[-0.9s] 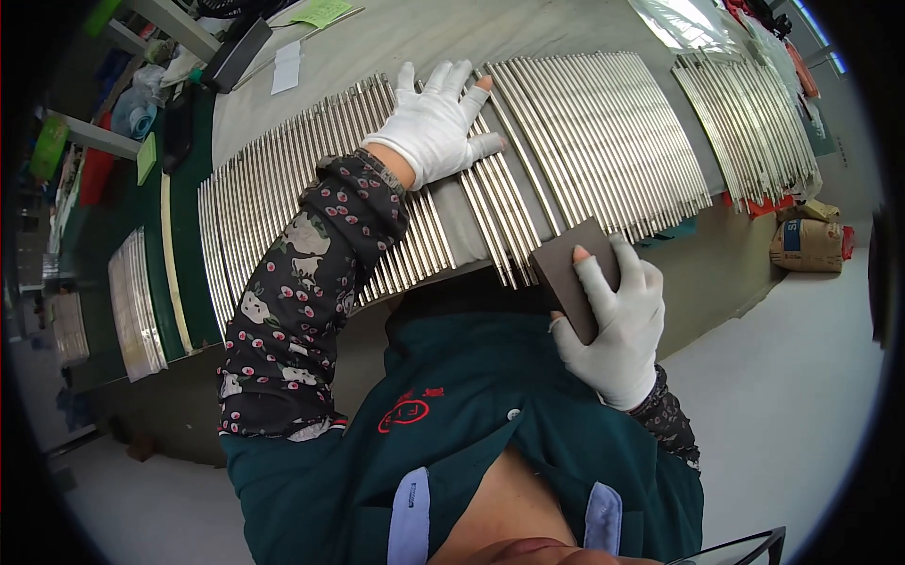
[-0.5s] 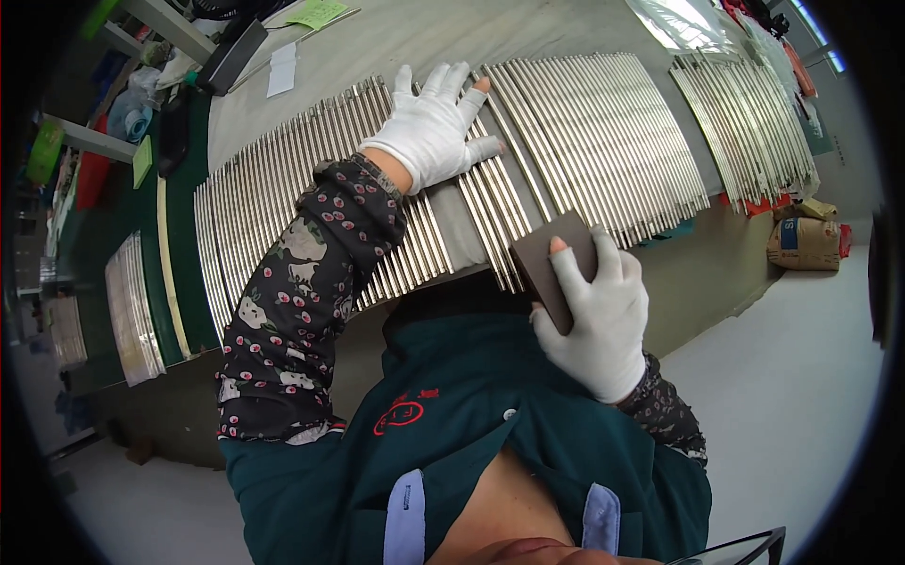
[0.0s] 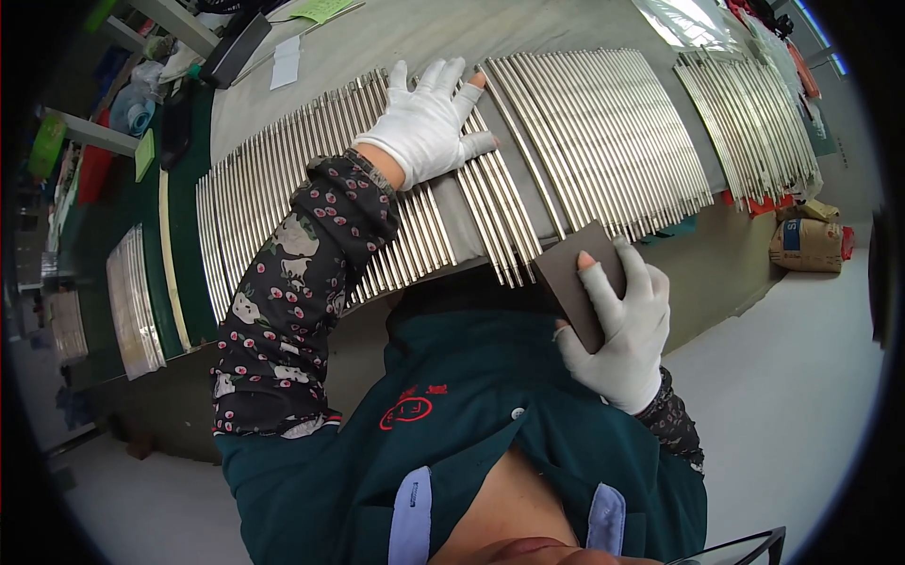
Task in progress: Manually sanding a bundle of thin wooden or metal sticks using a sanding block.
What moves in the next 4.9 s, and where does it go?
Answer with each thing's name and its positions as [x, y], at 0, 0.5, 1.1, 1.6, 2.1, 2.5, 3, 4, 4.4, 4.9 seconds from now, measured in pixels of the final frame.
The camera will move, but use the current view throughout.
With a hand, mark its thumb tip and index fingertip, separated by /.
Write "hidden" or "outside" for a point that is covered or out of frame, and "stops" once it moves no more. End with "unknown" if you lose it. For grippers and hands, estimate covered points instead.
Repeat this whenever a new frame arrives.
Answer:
dark brown sanding block: [580, 280] [546, 266] [679, 154] [719, 94] [720, 106] stops
bundle of thin metal rods: [544, 167] [543, 164] [554, 151] [559, 147] [560, 159] [558, 159] [556, 152] [573, 155] [558, 164] [557, 172]
left hand: [491, 141]/[472, 75] [485, 138]/[468, 74] [503, 146]/[485, 85] [527, 140]/[525, 69] [471, 225]/[525, 161] [478, 236]/[544, 164] [531, 240]/[571, 178] [532, 159]/[550, 99] [529, 100]/[519, 57] [526, 104]/[505, 63]
right hand: [569, 327]/[581, 260] [536, 300]/[544, 232] [660, 185]/[691, 138] [703, 104]/[723, 90] [674, 137]/[687, 140] [669, 137]/[681, 145] [647, 172]/[655, 118] [643, 142]/[648, 94] [548, 99]/[548, 50] [547, 110]/[544, 61]

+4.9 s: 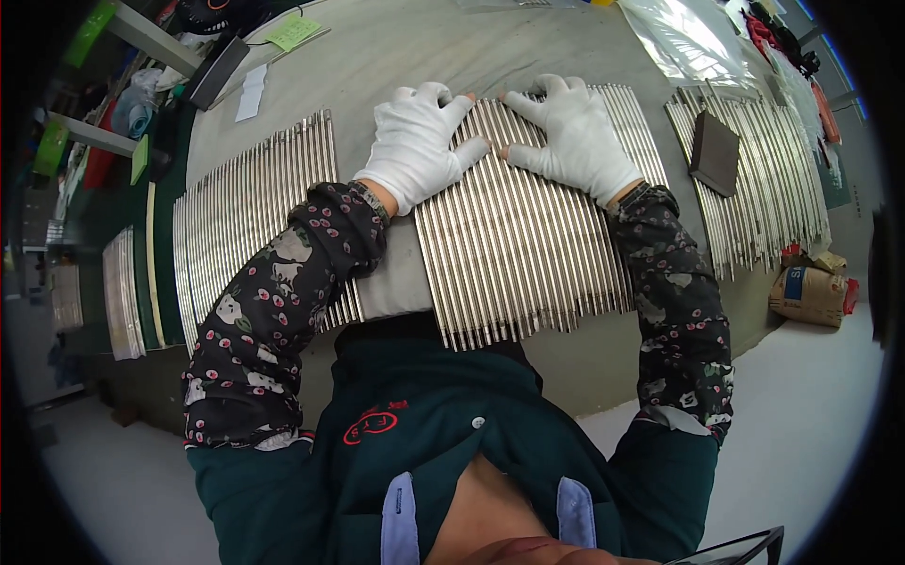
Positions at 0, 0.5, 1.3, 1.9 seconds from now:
bundle of thin metal rods: [509, 220] [527, 236] [529, 226] [621, 214]
left hand: [480, 145]/[464, 97] [464, 217]/[471, 125] [529, 294]/[613, 317] [607, 238]/[669, 156]
right hand: [504, 152]/[509, 94] [609, 178]/[624, 137] [550, 327]/[514, 321] [731, 212]/[593, 217]

